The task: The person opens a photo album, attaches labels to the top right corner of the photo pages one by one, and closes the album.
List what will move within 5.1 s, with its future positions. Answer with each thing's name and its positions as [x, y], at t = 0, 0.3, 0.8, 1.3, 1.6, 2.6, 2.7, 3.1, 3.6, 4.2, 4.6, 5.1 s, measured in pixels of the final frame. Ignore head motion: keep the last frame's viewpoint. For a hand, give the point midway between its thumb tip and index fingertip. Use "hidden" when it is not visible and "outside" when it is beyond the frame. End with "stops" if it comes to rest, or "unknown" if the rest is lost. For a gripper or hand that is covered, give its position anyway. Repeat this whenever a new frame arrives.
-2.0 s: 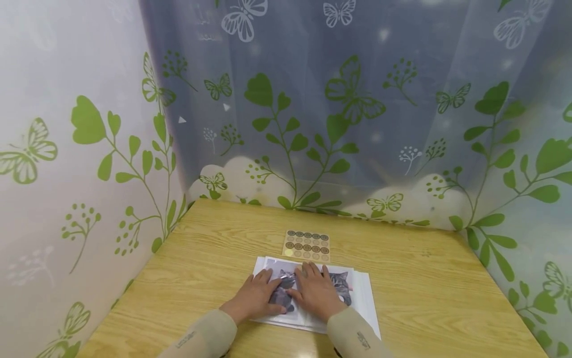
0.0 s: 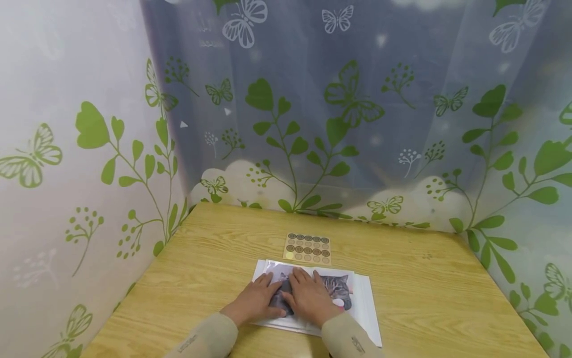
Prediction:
sheet of round stickers: [307, 249] [307, 249] [307, 249] [307, 249] [307, 249] [307, 249] [307, 249] [307, 249] [307, 249] [307, 249] [311, 246] [319, 241]
right hand: [286, 277] [288, 280] [294, 280] [312, 267] [329, 263] [337, 259] [336, 257] [331, 255] [330, 258] [326, 256] [330, 255] [341, 243]

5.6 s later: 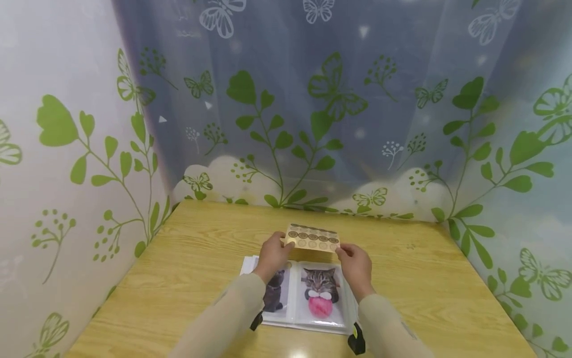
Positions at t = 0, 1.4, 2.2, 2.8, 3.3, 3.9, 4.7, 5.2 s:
sheet of round stickers: [313, 239] [327, 259] [322, 265] stops
round tan sticker: hidden [318, 270] [318, 270] [318, 279] [320, 280] [322, 281] [328, 279] [333, 276]
left hand: [289, 236] [308, 264] [313, 272] [315, 275] [317, 275] [318, 275] [316, 273] [314, 270]
right hand: [336, 244] [353, 267] [336, 269] [319, 276] [320, 278] [321, 278] [327, 273] [334, 270]

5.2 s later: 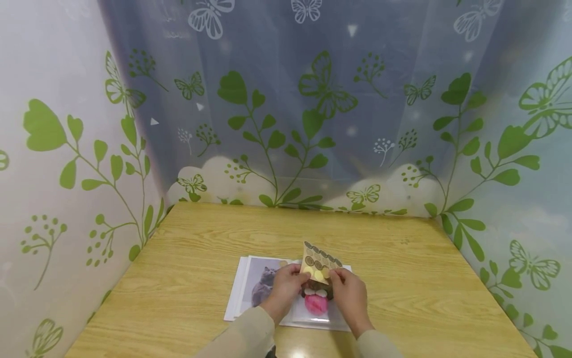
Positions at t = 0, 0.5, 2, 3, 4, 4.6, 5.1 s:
sheet of round stickers: [320, 263] [312, 257] [294, 246] stops
round tan sticker: [327, 273] [335, 272] [339, 276] [341, 273] [341, 269] [337, 264] [334, 262]
left hand: [309, 268] [298, 256] [276, 238] [303, 272] [314, 291] stops
right hand: [328, 268] [334, 266] [343, 270] [345, 266] [344, 263] [339, 258] [336, 256]

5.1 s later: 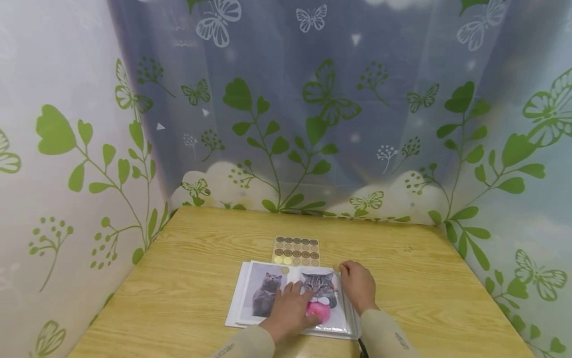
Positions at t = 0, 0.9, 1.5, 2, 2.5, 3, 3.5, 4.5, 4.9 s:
right hand: [338, 262] [333, 264] [326, 270] [323, 274] [323, 279] [321, 275] [316, 274] [318, 281] [323, 280]

